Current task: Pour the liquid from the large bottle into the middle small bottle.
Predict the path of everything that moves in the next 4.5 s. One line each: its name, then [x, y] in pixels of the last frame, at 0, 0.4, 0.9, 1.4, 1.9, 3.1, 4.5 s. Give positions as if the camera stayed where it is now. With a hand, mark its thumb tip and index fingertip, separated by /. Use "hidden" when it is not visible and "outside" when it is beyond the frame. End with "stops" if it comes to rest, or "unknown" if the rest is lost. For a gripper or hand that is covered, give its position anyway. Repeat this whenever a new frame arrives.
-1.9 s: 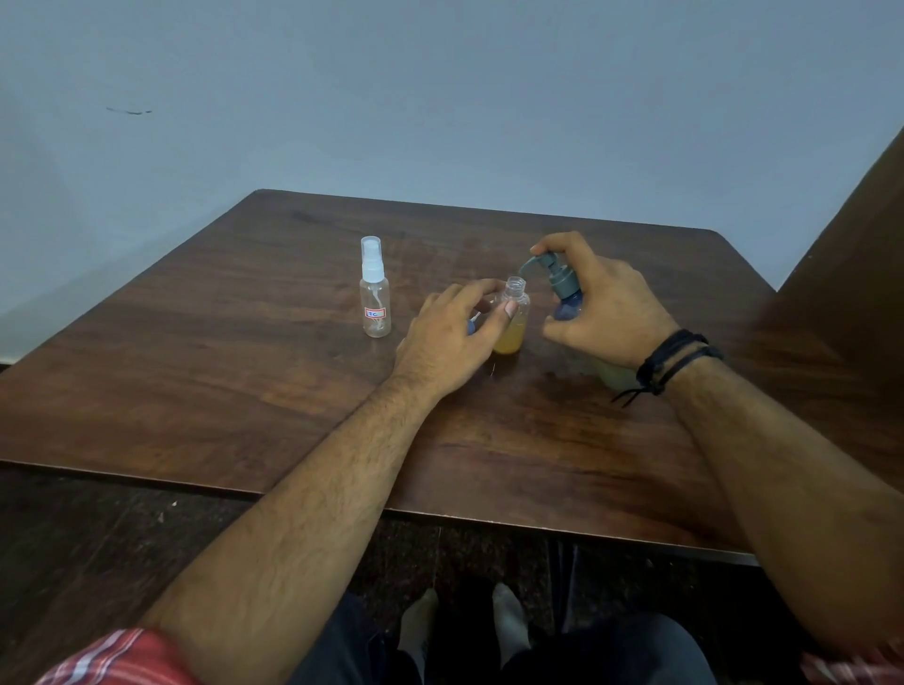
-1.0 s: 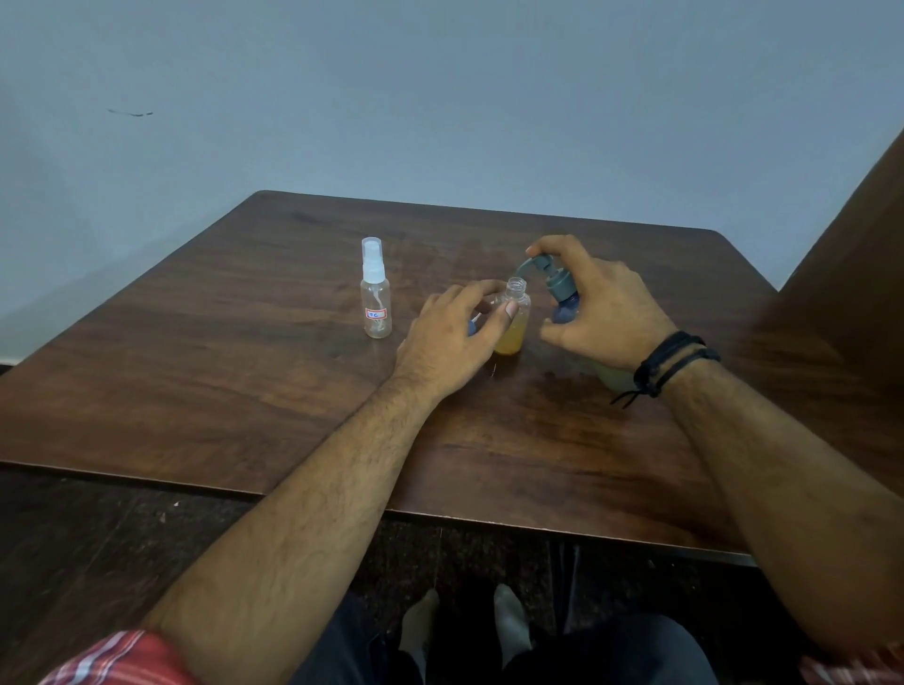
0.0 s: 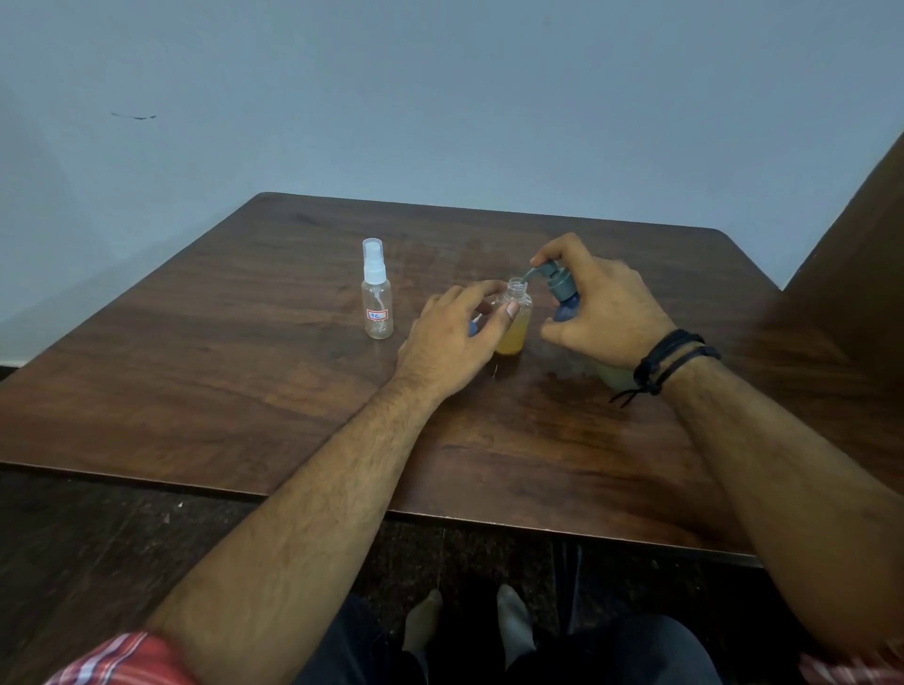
left hand: [510, 302]/[499, 285] [511, 302]/[500, 285] [525, 325]/[503, 284] stops

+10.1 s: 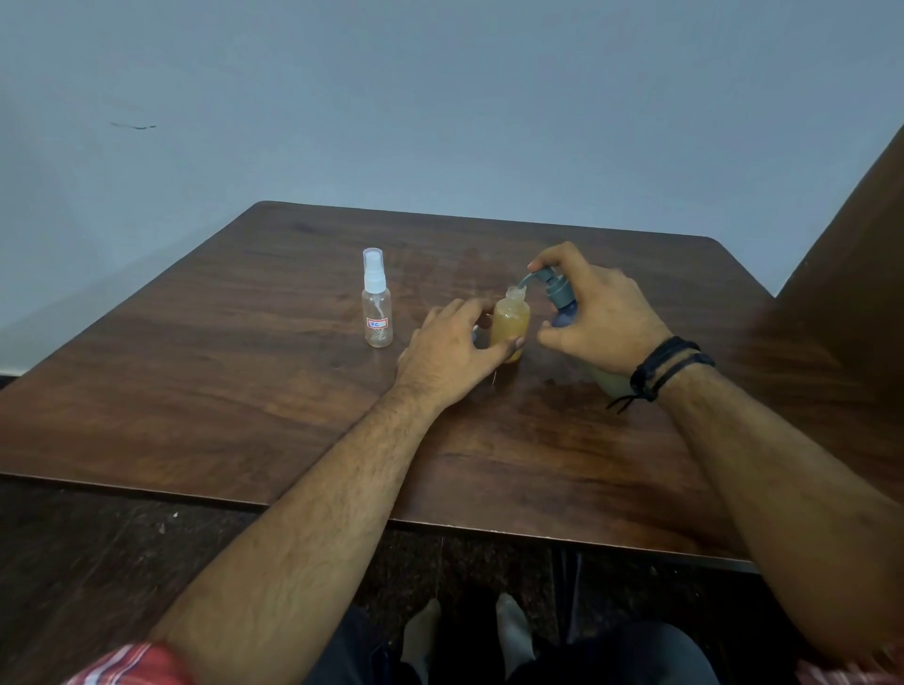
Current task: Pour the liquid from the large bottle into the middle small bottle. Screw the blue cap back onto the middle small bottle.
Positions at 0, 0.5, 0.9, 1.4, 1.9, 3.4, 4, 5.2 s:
large pump bottle: [582, 335] [598, 305] [597, 296] [609, 297] stops
blue spray cap: hidden hidden hidden [468, 341] [468, 341] [468, 231] [496, 230] [523, 284]
left hand: [520, 338]/[494, 310] [522, 337]/[492, 284] [527, 335]/[511, 271] [514, 323]/[493, 256] [469, 355]/[457, 333] [456, 220]/[443, 210] [485, 212]/[478, 205] [519, 278]/[515, 270]
right hand: [543, 322]/[536, 267] [556, 277]/[596, 208] [569, 267]/[607, 245] [597, 273]/[658, 225] [515, 343]/[540, 292] [493, 333]/[519, 294] stops

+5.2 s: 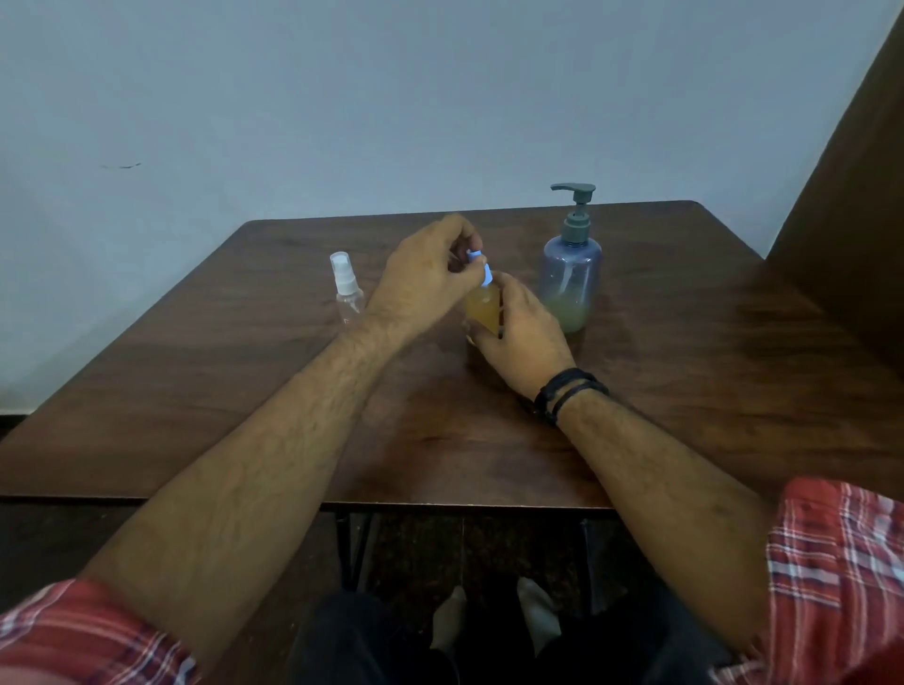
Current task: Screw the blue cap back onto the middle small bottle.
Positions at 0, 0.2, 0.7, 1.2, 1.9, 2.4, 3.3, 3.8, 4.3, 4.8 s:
small plain bottle of yellow liquid: [483, 311] [483, 311] [483, 312] [483, 313] [482, 313] [481, 314] [483, 257] [486, 231] stops
blue spray cap: [482, 268] [483, 270] [483, 267] [484, 271] [482, 268] [480, 271] [482, 226] [485, 200] stops
left hand: [479, 263]/[475, 256] [483, 258]/[484, 254] [498, 269]/[499, 261] [483, 276]/[487, 276] [501, 285]/[481, 259] [495, 288]/[477, 254] [489, 264]/[470, 258] [493, 243]/[475, 239] [490, 253]/[460, 240] [470, 288]/[446, 263]
right hand: [468, 321]/[490, 273] [468, 320]/[492, 271] [465, 320]/[491, 273] [465, 322]/[503, 261] [467, 323]/[513, 257] [469, 322]/[510, 257] [486, 323]/[489, 290] [482, 324]/[486, 293] [486, 324]/[487, 300] [488, 328]/[488, 311]

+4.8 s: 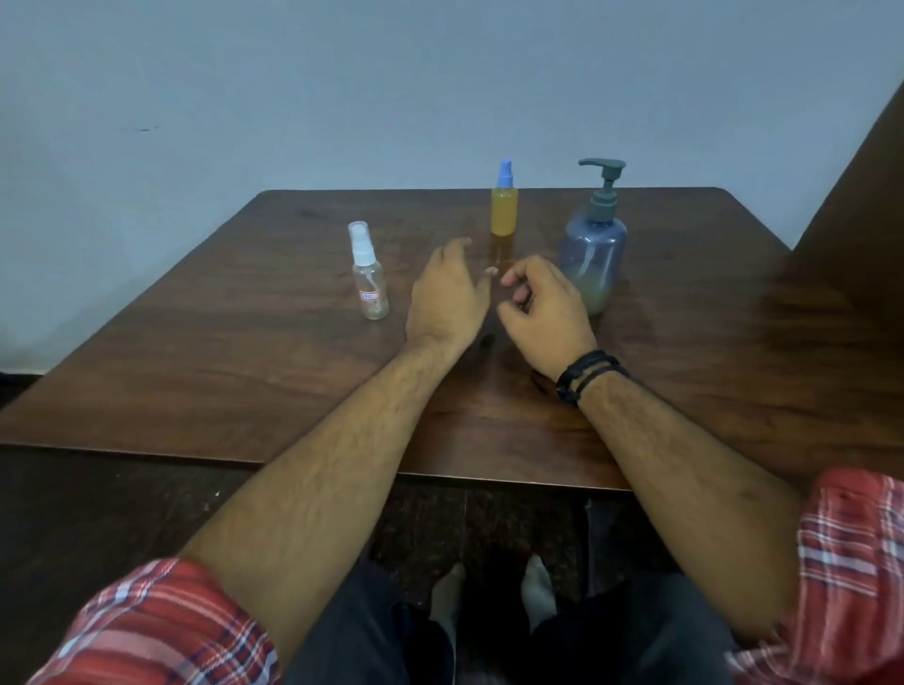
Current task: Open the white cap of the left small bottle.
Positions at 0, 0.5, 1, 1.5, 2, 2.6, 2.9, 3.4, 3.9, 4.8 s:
small clear labelled bottle: [370, 291] [375, 287] [380, 284] [435, 286] [489, 273] [489, 297] [488, 300] [490, 299] stops
white spray cap: [362, 243] [370, 238] [378, 233] [467, 269] [490, 224] [499, 255] [499, 250] [491, 248] [495, 242] [429, 269]
left hand: [489, 264]/[465, 237] [419, 241]/[375, 210] [379, 246]/[367, 236] [433, 292]/[418, 283] [493, 291]/[485, 269] [483, 266]/[497, 238] [497, 264]/[500, 243] [484, 270]/[479, 254] [494, 264]/[495, 248] [447, 269]/[433, 259]
right hand: [505, 305]/[507, 288] [506, 305]/[506, 291] [506, 305]/[506, 291] [503, 306]/[500, 287] [490, 269]/[511, 245] [482, 292]/[494, 265] [482, 290]/[492, 269] [480, 290]/[490, 270] [482, 287]/[495, 275] [483, 289]/[504, 263]

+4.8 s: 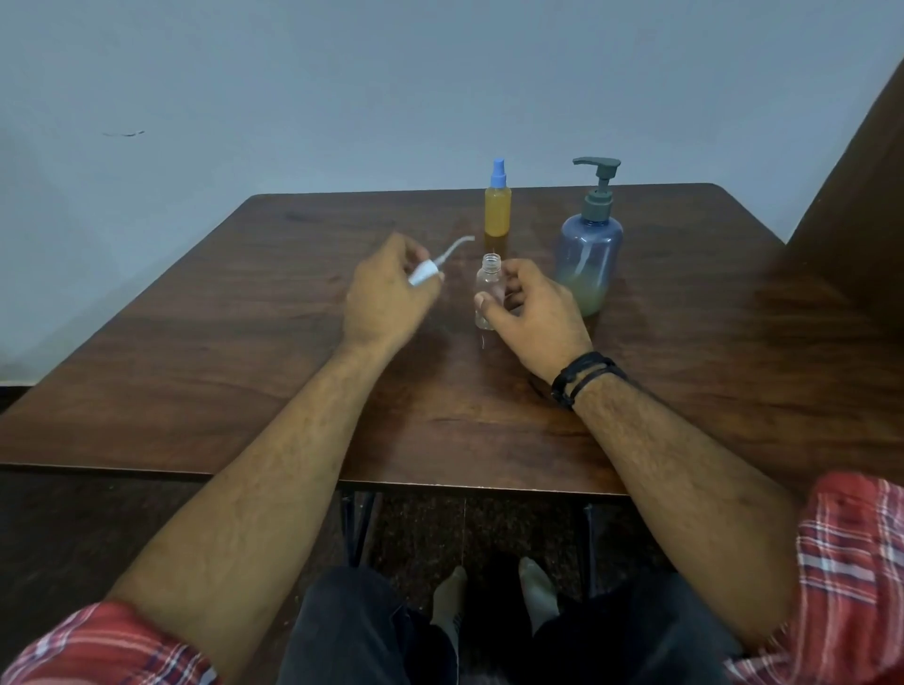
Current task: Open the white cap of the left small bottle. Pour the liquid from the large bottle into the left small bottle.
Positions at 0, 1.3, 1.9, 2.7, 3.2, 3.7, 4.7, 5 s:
large pump bottle: [588, 251] [576, 254] [566, 302] [552, 297] stops
white spray cap: [422, 273] [445, 303] stops
left hand: [441, 272]/[426, 262] [491, 298]/[477, 287] [490, 295]/[478, 275] stops
right hand: [478, 292]/[498, 265] [544, 251]/[573, 183] [521, 304]/[505, 206] [512, 294]/[489, 223] [507, 296]/[492, 231] stops

